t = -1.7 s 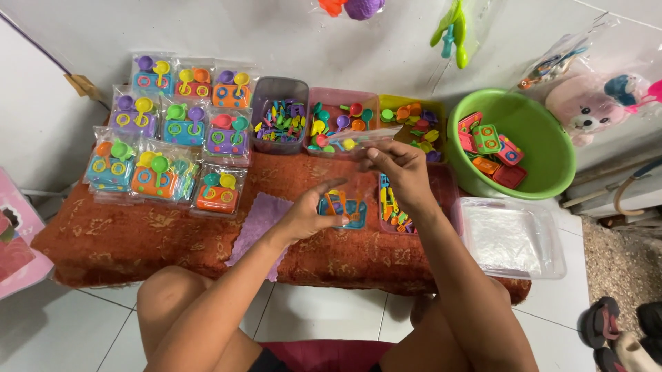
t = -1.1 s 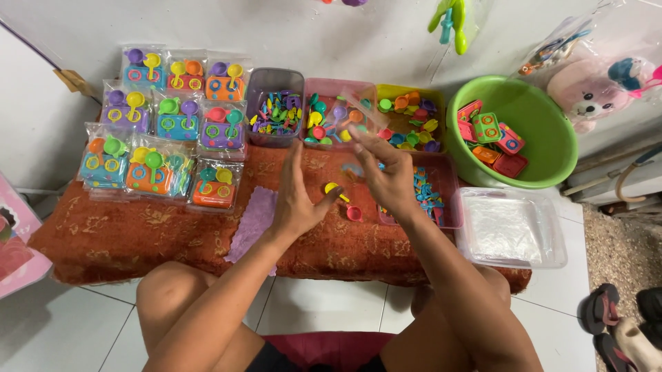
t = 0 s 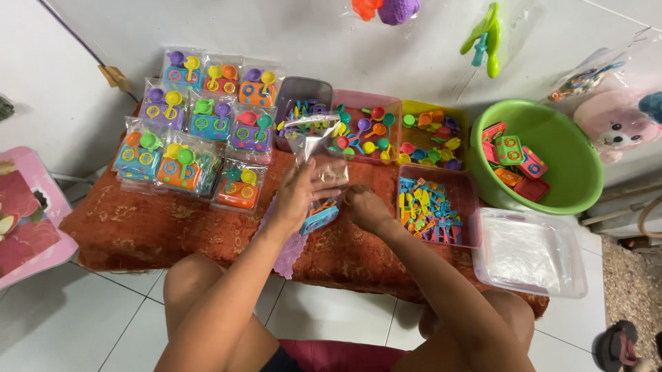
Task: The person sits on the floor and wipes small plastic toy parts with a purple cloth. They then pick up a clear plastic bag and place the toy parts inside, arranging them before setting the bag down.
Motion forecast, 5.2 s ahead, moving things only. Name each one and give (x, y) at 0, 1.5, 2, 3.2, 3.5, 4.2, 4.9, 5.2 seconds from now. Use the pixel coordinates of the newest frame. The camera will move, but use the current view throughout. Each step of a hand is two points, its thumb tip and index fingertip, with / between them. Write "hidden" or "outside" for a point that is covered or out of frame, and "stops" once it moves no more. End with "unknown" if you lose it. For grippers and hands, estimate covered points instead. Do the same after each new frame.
clear plastic bag with blue toy stove: (316, 178) (352, 211) (352, 211) (350, 188) (367, 177) (370, 179) (354, 155) (352, 156)
yellow toy pan: hidden (381, 155) (377, 175) (362, 189) (384, 179) (381, 175) (357, 170) (355, 168)
left hand: (311, 156)/(317, 152) (363, 193)/(372, 188) (365, 194)/(371, 188) (355, 174)/(362, 161) (371, 221)/(374, 192) (374, 211)/(377, 192) (363, 184)/(359, 186) (355, 173)/(354, 179)
right hand: (344, 211)/(346, 202) (381, 173)/(391, 146) (382, 176)/(385, 169) (366, 188)/(364, 182) (390, 173)/(389, 165) (393, 169)/(388, 161) (374, 185)/(375, 173) (376, 184)/(373, 171)

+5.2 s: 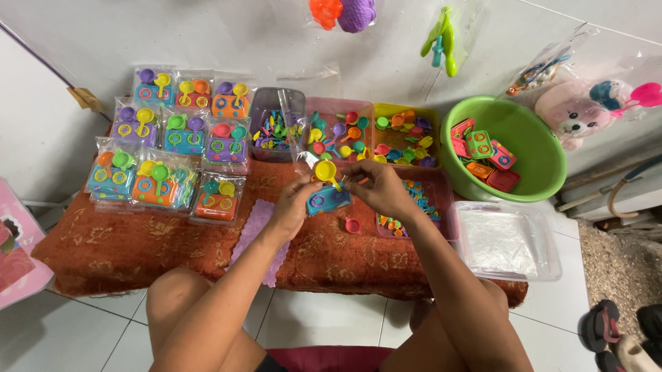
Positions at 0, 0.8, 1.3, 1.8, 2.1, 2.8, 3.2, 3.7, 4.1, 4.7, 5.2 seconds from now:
clear plastic bag with blue toy stove: (321, 160) (306, 153) (308, 156) (317, 168) (331, 184) (366, 203) (366, 208) (363, 207) (359, 202) (361, 197) (359, 194)
yellow toy pan: (327, 173) (321, 175) (318, 181) (324, 193) (334, 209) (355, 235) (360, 239) (362, 239) (361, 228) (361, 222) (361, 219)
red toy pot: (353, 225) (353, 225) (349, 229) (346, 232) (387, 161) (400, 159) (389, 177) (381, 184) (371, 171) (362, 171) (358, 177)
left hand: (324, 177)/(324, 183) (318, 170)/(315, 180) (317, 177)/(316, 187) (320, 190)/(319, 187) (329, 204)/(328, 203) (354, 231)/(353, 224) (357, 237)/(358, 216) (355, 240)/(360, 213) (351, 232)/(356, 203) (354, 224)/(362, 199) (352, 217)/(359, 197)
right hand: (346, 186)/(343, 174) (352, 203)/(352, 197) (338, 238)/(337, 220) (350, 224)/(345, 224) (398, 165)/(395, 158) (413, 153)/(414, 136) (404, 169)/(396, 148) (392, 167)/(382, 156) (384, 157)/(382, 136) (369, 156)/(363, 153) (362, 163)/(359, 159)

